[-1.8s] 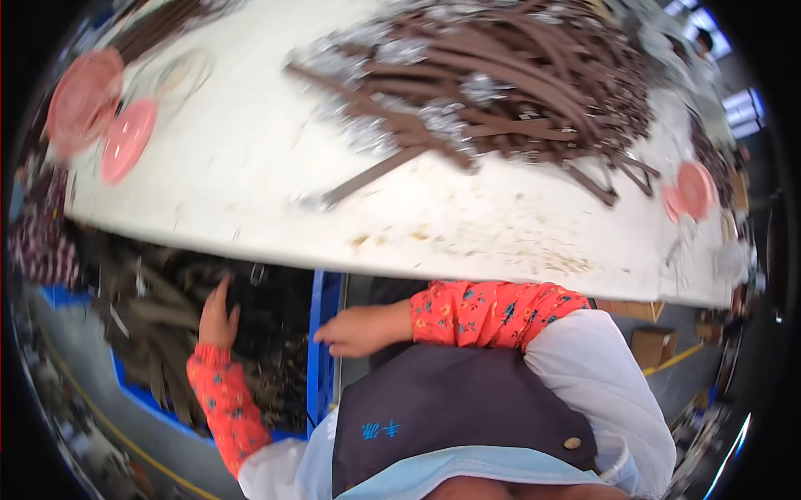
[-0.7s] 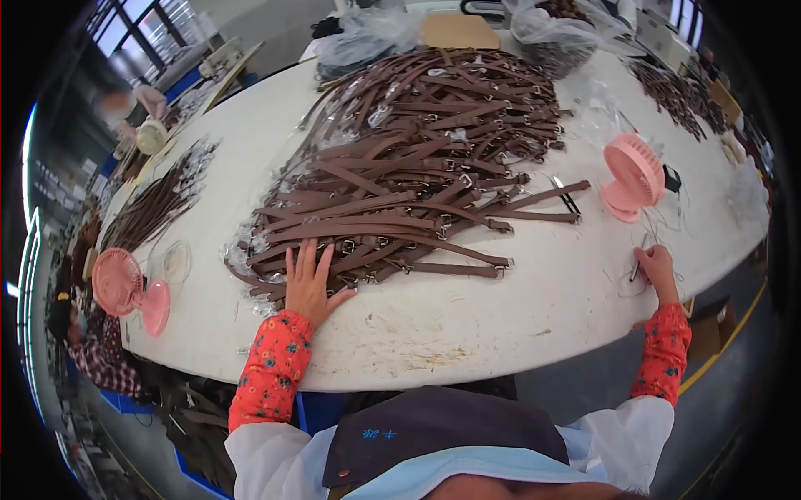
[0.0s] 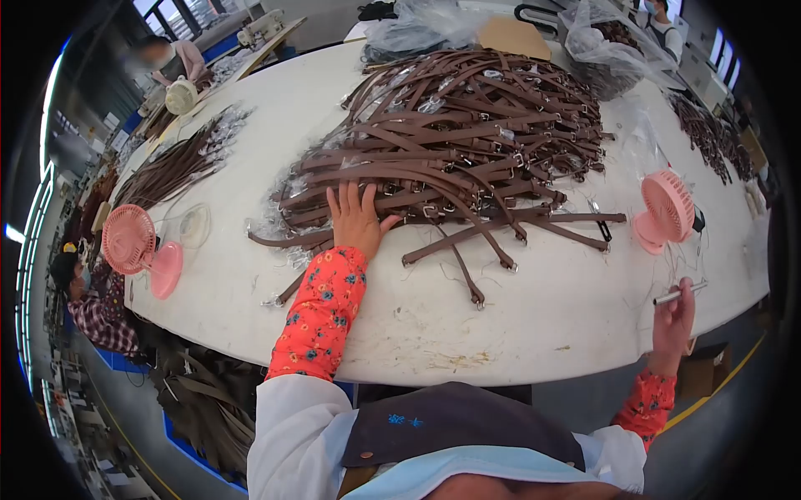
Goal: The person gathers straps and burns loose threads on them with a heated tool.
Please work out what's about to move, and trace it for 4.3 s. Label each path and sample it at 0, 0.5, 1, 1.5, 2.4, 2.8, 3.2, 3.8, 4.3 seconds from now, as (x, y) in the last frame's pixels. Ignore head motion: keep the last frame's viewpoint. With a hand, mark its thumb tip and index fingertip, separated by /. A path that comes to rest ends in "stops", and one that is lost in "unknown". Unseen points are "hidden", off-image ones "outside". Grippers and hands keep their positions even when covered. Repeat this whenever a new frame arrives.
silver corded heating pen: (680, 292) (529, 247) (510, 271) (472, 287) (491, 257) (507, 241) (529, 272) (533, 287) (531, 292)
brown strap with buckle: (461, 266) (461, 266) (451, 280) (361, 331) (383, 302) (364, 313) (386, 318) (427, 315) (414, 326)
left hand: (396, 217)/(371, 184) (369, 265)/(366, 239) (425, 327)/(422, 315) (298, 312)/(293, 313) (449, 332)/(456, 316) (417, 337)/(428, 315) (428, 329)/(442, 311) (478, 324)/(498, 306) (432, 331)/(446, 322)
right hand: (687, 286)/(683, 287) (521, 248)/(512, 238) (490, 275)/(481, 267) (448, 302)/(449, 295) (466, 259)/(465, 254) (487, 239)/(491, 228) (517, 286)/(520, 271) (520, 301)/(518, 291) (514, 302)/(517, 290)

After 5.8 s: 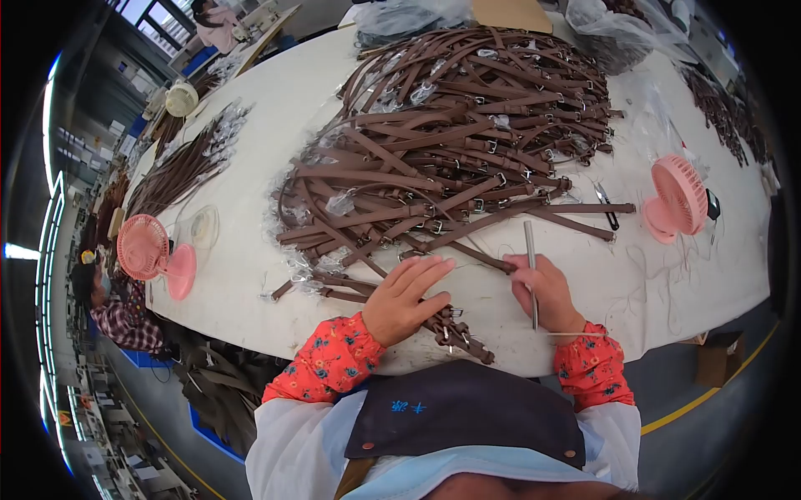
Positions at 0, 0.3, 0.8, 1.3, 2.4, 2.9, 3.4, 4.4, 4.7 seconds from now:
silver corded heating pen: (532, 274) (521, 310) (536, 294) (534, 291) (541, 284) (573, 281) (567, 283) stops
bundle of brown buckled straps: (400, 306) (403, 304) (231, 241) (306, 289) (395, 211) (426, 193) (251, 189) (316, 240) (331, 226)
left hand: (428, 304)/(447, 292) (449, 315)/(463, 301) (131, 213)/(143, 190) (318, 281)/(337, 265) (423, 213)/(427, 198) (460, 199)/(468, 173) (222, 145)/(227, 128) (333, 242)/(355, 231) (350, 224)/(380, 184)
right hand: (516, 285)/(517, 274) (500, 319)/(500, 312) (514, 294)/(517, 289) (513, 293)/(516, 288) (520, 286)/(525, 280) (554, 273)/(557, 268) (549, 276)/(552, 272) stops

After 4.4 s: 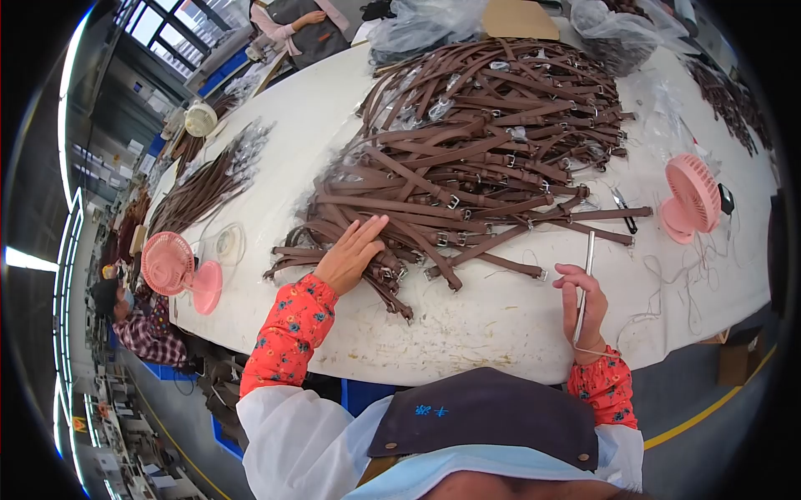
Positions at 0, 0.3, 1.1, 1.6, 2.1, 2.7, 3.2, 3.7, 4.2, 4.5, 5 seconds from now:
bundle of brown buckled straps: (344, 256) (359, 242) (299, 214) (179, 239) (371, 296) (367, 265) (356, 236) (206, 281) (426, 325) (434, 285) (414, 234)
left hand: (361, 258)/(382, 247) (376, 240)/(405, 200) (291, 195)/(287, 186) (158, 200)/(144, 200) (385, 299)/(403, 263) (388, 257)/(394, 227) (338, 245)/(330, 227) (214, 264)/(204, 251) (442, 336)/(454, 315) (457, 296)/(470, 266) (452, 237)/(457, 204)

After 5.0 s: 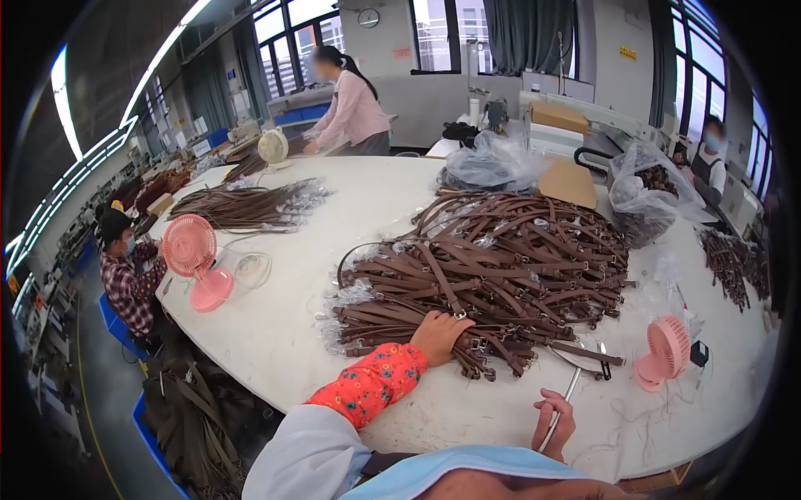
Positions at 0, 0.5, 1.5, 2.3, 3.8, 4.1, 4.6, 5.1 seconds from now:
silver corded heating pen: (559, 410) (557, 409) (553, 414) (551, 413) (521, 408) (524, 390) (506, 401) (504, 402)
bundle of brown buckled straps: (428, 335) (415, 350) (428, 350) stops
brown strap with buckle: hidden (402, 395) (411, 377) (408, 396) (417, 392) stops
left hand: (457, 348)/(473, 323) (451, 416)/(474, 372) (459, 389)/(467, 377) (441, 422)/(459, 397) (461, 412)/(469, 401) (452, 417)/(465, 405) (459, 408)/(462, 405) (460, 407)/(462, 405)
right hand: (547, 405)/(549, 402) (545, 402)/(547, 400) (546, 410)/(546, 399) (546, 414)/(544, 402) (523, 420)/(511, 402) (521, 387)/(509, 383) (496, 397)/(484, 412) (495, 395)/(482, 419)

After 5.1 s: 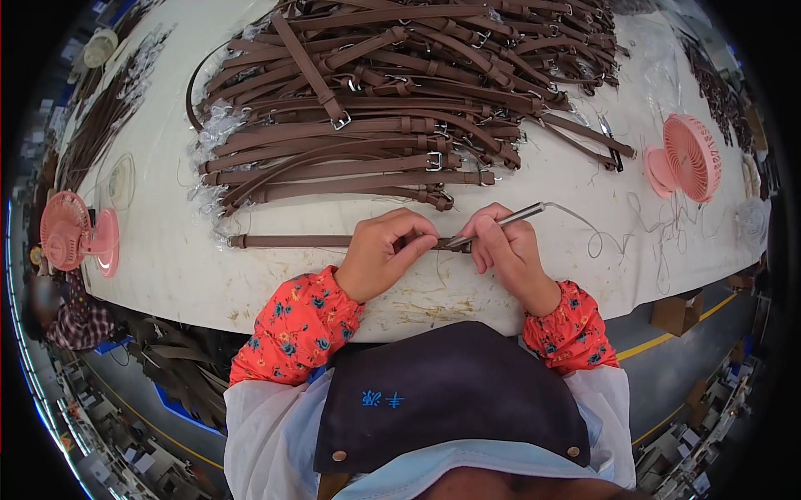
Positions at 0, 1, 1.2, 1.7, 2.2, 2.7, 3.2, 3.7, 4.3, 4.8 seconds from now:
silver corded heating pen: (498, 224) (497, 224) (497, 224) (501, 223) (499, 223) (508, 223) (520, 221) (505, 226) stops
left hand: (429, 242)/(431, 237) (431, 241)/(431, 237) (427, 239)/(431, 233) (430, 239)/(433, 233) (430, 238)/(430, 234) (425, 233)/(424, 220) (421, 256)/(419, 250) (424, 246)/(429, 238) (427, 240)/(427, 229) (431, 238)/(433, 231)
right hand: (482, 217)/(469, 254) (479, 218)/(468, 252) (479, 218)/(467, 252) (482, 217)/(469, 249) (480, 217)/(465, 242) (492, 215)/(474, 230) (511, 213)/(488, 219) (488, 220)/(471, 232) (485, 219)/(470, 234) (484, 218)/(468, 239)

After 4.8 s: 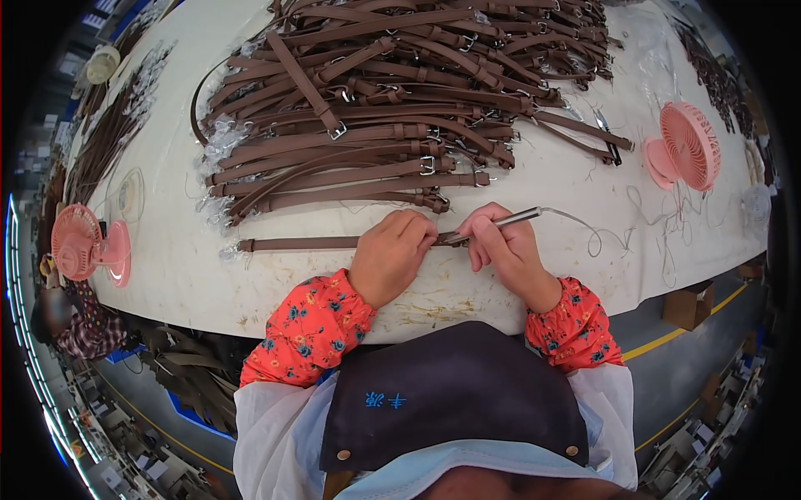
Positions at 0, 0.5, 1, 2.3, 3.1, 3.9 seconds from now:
silver corded heating pen: (496, 224) (495, 224) (497, 224) (498, 221) (455, 238) (472, 245)
brown strap with buckle: (350, 242) (350, 243) (350, 243) (350, 243) (330, 250) (346, 251)
left hand: (428, 240)/(430, 234) (428, 240)/(430, 234) (420, 228)/(421, 217) (403, 220)/(408, 207) (357, 257)/(356, 241) (298, 230)/(297, 225)
right hand: (477, 218)/(464, 239) (476, 218)/(463, 239) (481, 217)/(466, 236) (482, 215)/(468, 230) (434, 240)/(423, 239) (451, 252)/(450, 237)

